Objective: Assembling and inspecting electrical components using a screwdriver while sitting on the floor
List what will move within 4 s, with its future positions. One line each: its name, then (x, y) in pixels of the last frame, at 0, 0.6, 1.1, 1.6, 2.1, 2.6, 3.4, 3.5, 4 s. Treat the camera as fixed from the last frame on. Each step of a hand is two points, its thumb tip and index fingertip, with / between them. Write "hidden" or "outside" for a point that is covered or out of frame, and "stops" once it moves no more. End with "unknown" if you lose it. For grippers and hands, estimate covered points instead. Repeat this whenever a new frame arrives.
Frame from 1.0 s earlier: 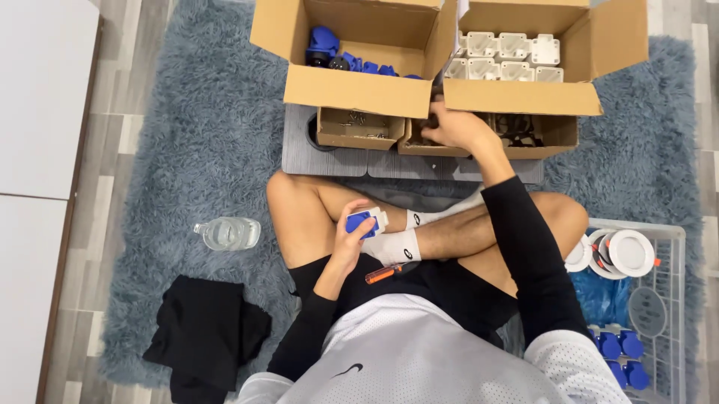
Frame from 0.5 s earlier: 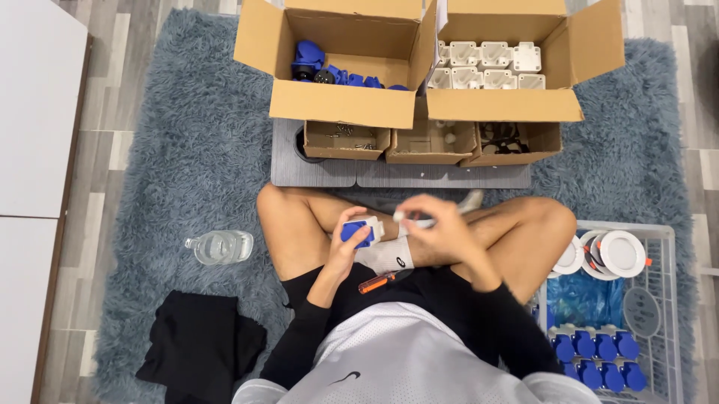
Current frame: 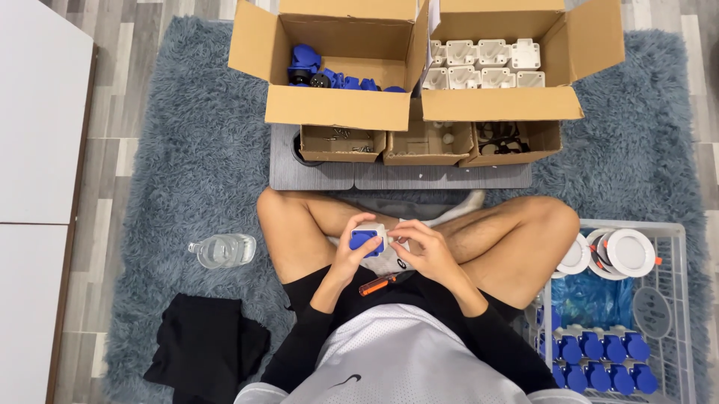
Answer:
blue and white socket: (367, 240) (382, 238) (395, 263) (403, 275) (412, 305) (404, 269) (375, 203) (376, 198) (382, 181)
orange-handled screwdriver: (377, 284) (377, 284) hidden hidden hidden hidden (374, 285) (374, 285) (391, 271)
left hand: (381, 238)/(374, 217) (405, 250)/(385, 217) (413, 276)/(398, 244) (417, 287)/(422, 266) (415, 309)/(431, 307) (421, 296)/(419, 252) (392, 221)/(379, 184) (391, 216)/(379, 180) (396, 192)/(377, 163)
right hand: (392, 245)/(388, 236) (399, 237)/(398, 229) (406, 247)/(399, 242) (414, 245)/(399, 248) (409, 275)/(410, 291) (393, 279)/(396, 282) (381, 290)/(373, 281) (382, 289)/(374, 280) (393, 281)/(391, 268)

